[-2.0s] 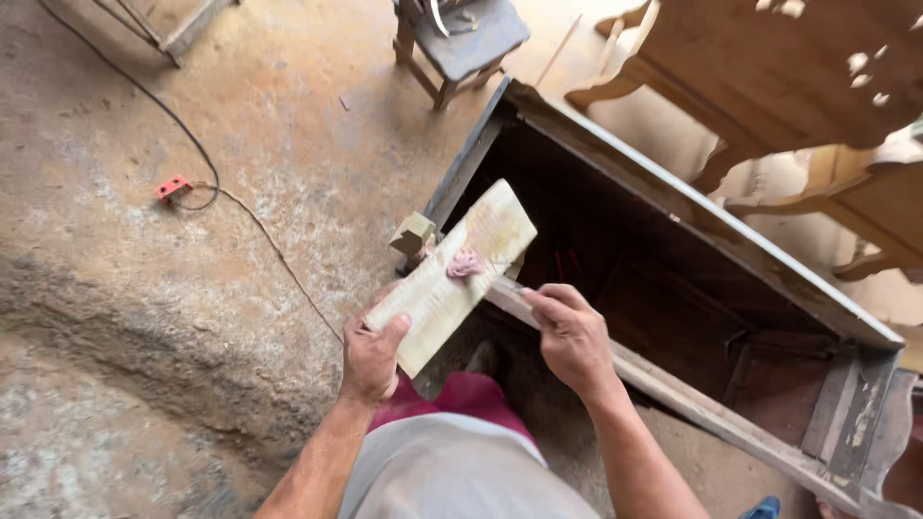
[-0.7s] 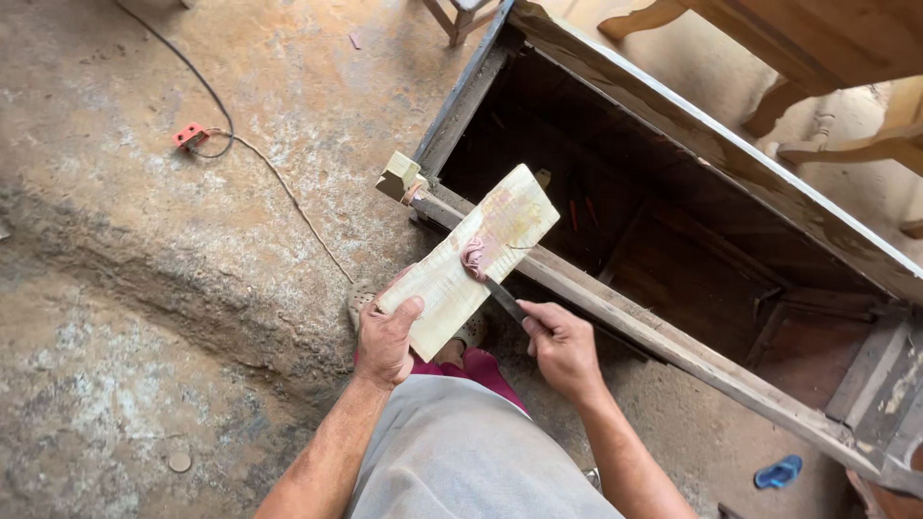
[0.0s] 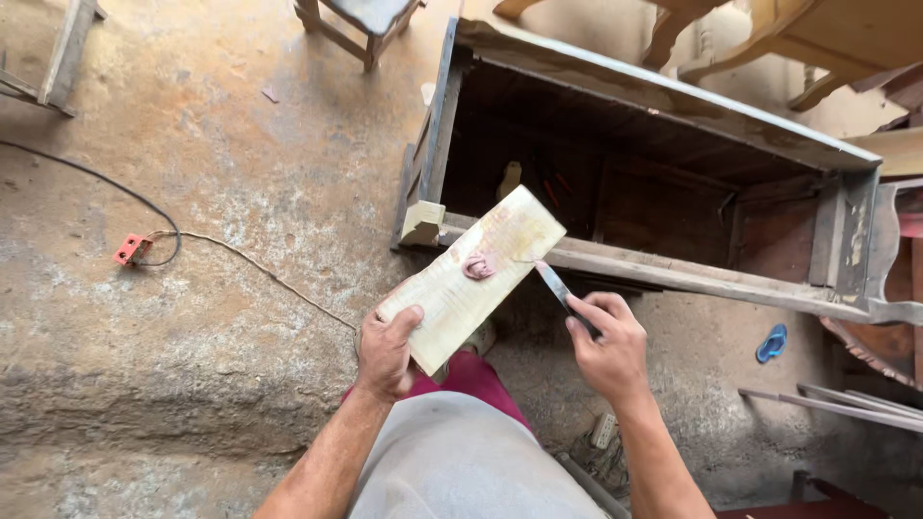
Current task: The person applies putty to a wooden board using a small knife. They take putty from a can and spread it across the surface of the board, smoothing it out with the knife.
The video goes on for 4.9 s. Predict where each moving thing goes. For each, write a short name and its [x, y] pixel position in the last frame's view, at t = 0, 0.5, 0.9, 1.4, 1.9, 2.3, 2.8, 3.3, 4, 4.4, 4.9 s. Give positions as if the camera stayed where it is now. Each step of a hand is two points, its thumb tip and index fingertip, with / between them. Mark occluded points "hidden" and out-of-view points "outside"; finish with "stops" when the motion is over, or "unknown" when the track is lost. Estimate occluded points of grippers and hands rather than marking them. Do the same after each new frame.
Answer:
pale wooden board with pink putty: [470, 280] [479, 231] [481, 266] [329, 351] [87, 407] outside outside outside outside outside outside
small metal knife: [565, 298] [551, 318] [524, 297] [396, 349] [157, 386] outside outside outside outside outside outside
left hand: [422, 307]/[424, 278] [429, 298]/[431, 262] [411, 376]/[400, 350] outside [141, 486]/[123, 456] outside outside outside outside outside outside
right hand: [562, 318]/[559, 294] [555, 350]/[549, 320] [507, 338]/[499, 322] [409, 395]/[400, 378] [184, 437]/[181, 420] outside outside outside outside outside outside

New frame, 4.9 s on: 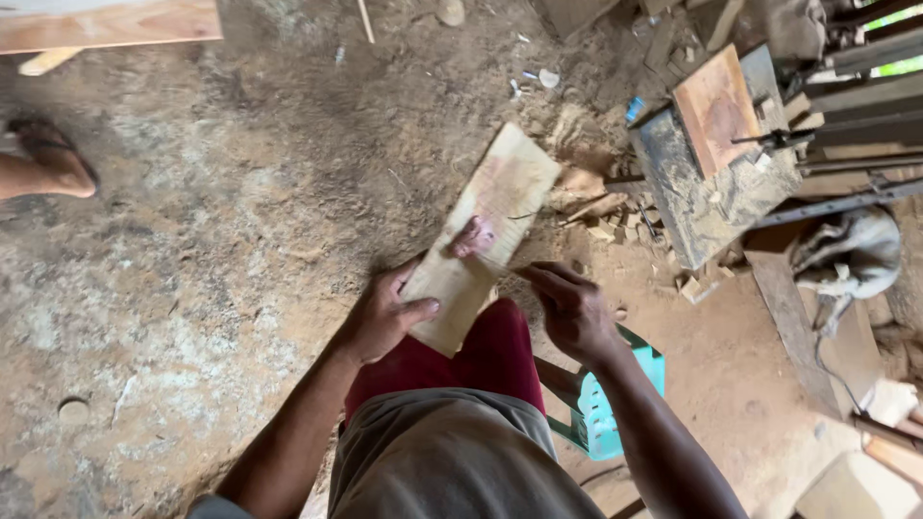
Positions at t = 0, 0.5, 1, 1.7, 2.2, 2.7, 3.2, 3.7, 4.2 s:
pale wooden board with pink putty: [479, 239] [464, 182] [499, 170] [513, 173] [522, 159] [491, 131] [397, 280] outside outside
small metal knife: [512, 271] [579, 208] [558, 174] [577, 196] [578, 180] [522, 185] [477, 305] outside outside
left hand: [435, 307]/[440, 261] [448, 214]/[442, 188] [490, 199]/[483, 185] [502, 198]/[495, 184] [512, 188]/[504, 173] [481, 195]/[466, 162] [443, 376]/[406, 335] outside outside
right hand: [535, 285]/[519, 271] [584, 218]/[583, 214] [567, 184]/[565, 182] [580, 205]/[580, 200] [582, 189]/[582, 185] [543, 198]/[534, 187] [520, 296]/[492, 300] outside outside

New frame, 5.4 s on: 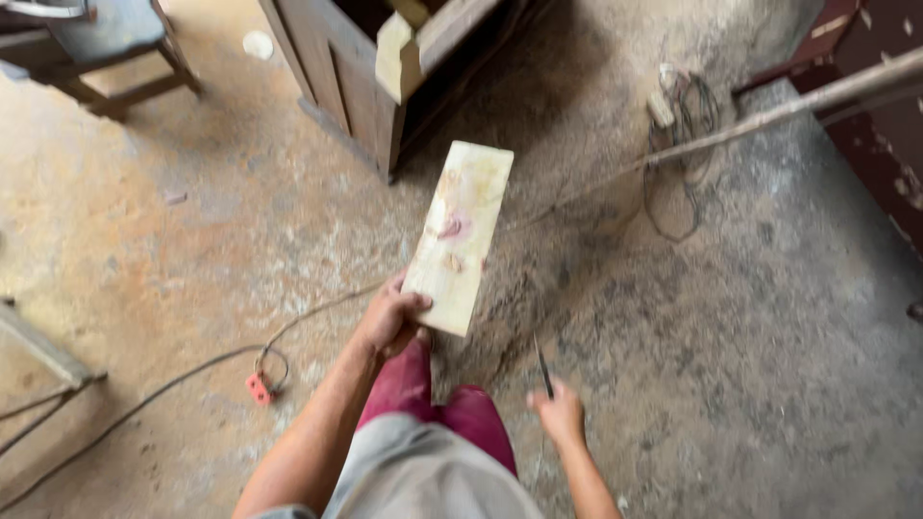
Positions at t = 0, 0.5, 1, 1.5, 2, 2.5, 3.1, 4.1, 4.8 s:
pale wooden board with pink putty: [457, 238] [479, 176] [471, 186] [468, 192] stops
small metal knife: [544, 368] [609, 361] [516, 192] [488, 213] [487, 208] [481, 216] stops
left hand: [424, 299]/[437, 262] [463, 226]/[459, 201] [460, 209]/[454, 199] [453, 211]/[452, 204] [449, 209]/[447, 202] [450, 216]/[444, 210] stops
right hand: [530, 397]/[545, 372] [594, 364]/[589, 365] [529, 200]/[526, 195] [495, 221]/[493, 215] [499, 216]/[494, 209] [490, 221]/[485, 213] [489, 220]/[482, 212] [496, 227]/[489, 219] [488, 225]/[483, 221]

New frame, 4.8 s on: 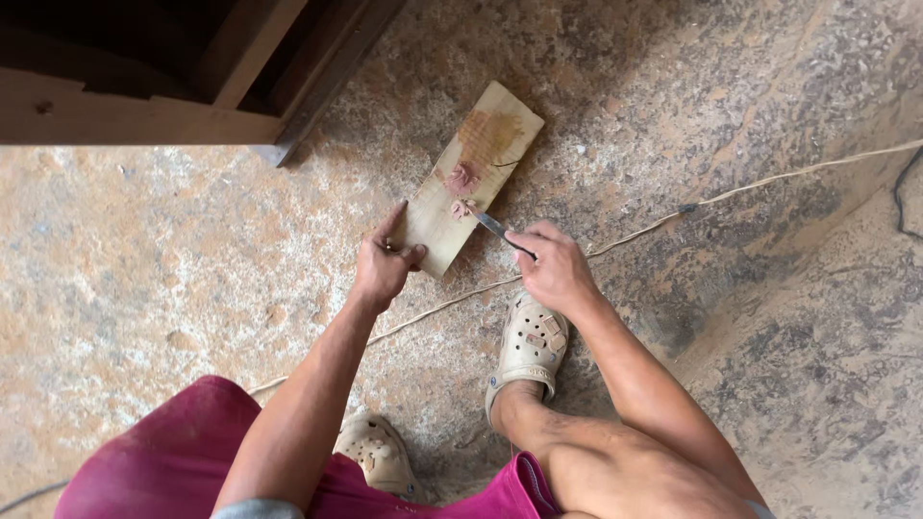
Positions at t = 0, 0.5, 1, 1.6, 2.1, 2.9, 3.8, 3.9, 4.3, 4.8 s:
pale wooden board with pink putty: [467, 177] [468, 162] [464, 172] [468, 168] [461, 173] [468, 182] [435, 197] [418, 221] [376, 215] [364, 234]
small metal knife: [498, 229] [487, 241] [493, 243] [490, 227] [491, 221] [501, 224] [549, 205] [544, 212] [503, 235] [394, 387]
left hand: [423, 250]/[404, 205] [415, 235]/[402, 191] [417, 242]/[402, 195] [416, 238]/[401, 191] [416, 242]/[399, 192] [418, 246]/[406, 190] [345, 257]/[367, 221] [332, 285]/[348, 237] [293, 279]/[308, 228] [269, 318]/[288, 277]
right hand: [514, 261]/[504, 248] [501, 265]/[494, 247] [509, 261]/[498, 245] [508, 254]/[500, 238] [505, 257]/[499, 243] [513, 255]/[509, 233] [560, 226]/[548, 188] [568, 237]/[554, 195] [532, 264]/[523, 231] [434, 425]/[418, 384]

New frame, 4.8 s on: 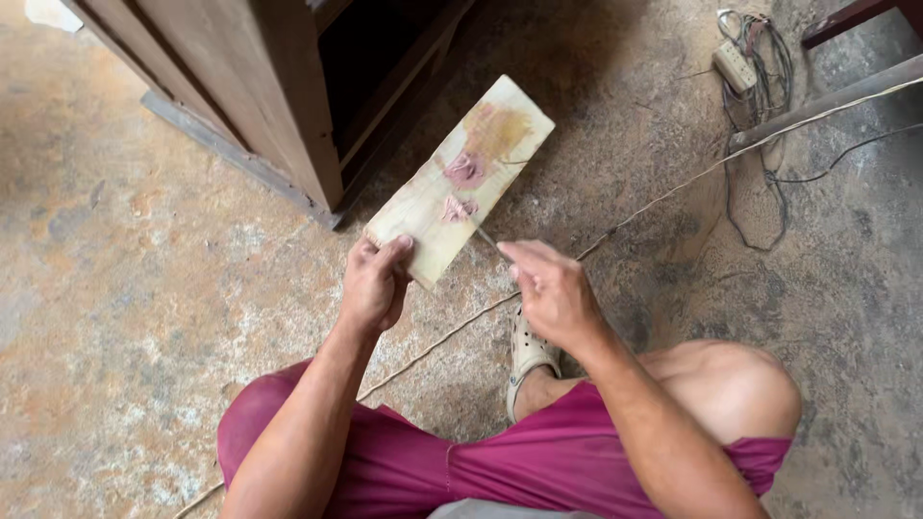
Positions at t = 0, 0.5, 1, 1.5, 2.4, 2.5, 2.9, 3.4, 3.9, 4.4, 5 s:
pale wooden board with pink putty: [460, 180] [451, 174] [453, 173] [445, 169] [448, 154] [447, 157] [457, 162] [466, 166] [460, 172] [450, 163] [459, 170]
small metal knife: [495, 244] [507, 228] [503, 223] [501, 232] [483, 231] [473, 232] [531, 244] [511, 237] [501, 232] [510, 224] [482, 259]
left hand: [406, 238]/[406, 223] [404, 239]/[404, 221] [403, 232]/[402, 208] [396, 235]/[394, 218] [384, 222]/[392, 216] [388, 226]/[396, 223] [390, 228]/[393, 222] [399, 233]/[403, 220] [401, 233]/[405, 219] [393, 233]/[397, 215] [402, 231]/[406, 214]
right hand: [520, 259]/[507, 240] [528, 250]/[520, 229] [519, 244]/[515, 224] [520, 255]/[503, 229] [509, 266]/[498, 240] [500, 261]/[491, 237] [554, 267]/[544, 239] [532, 263]/[520, 235] [523, 259]/[506, 242] [535, 258]/[515, 244] [512, 263]/[503, 242]

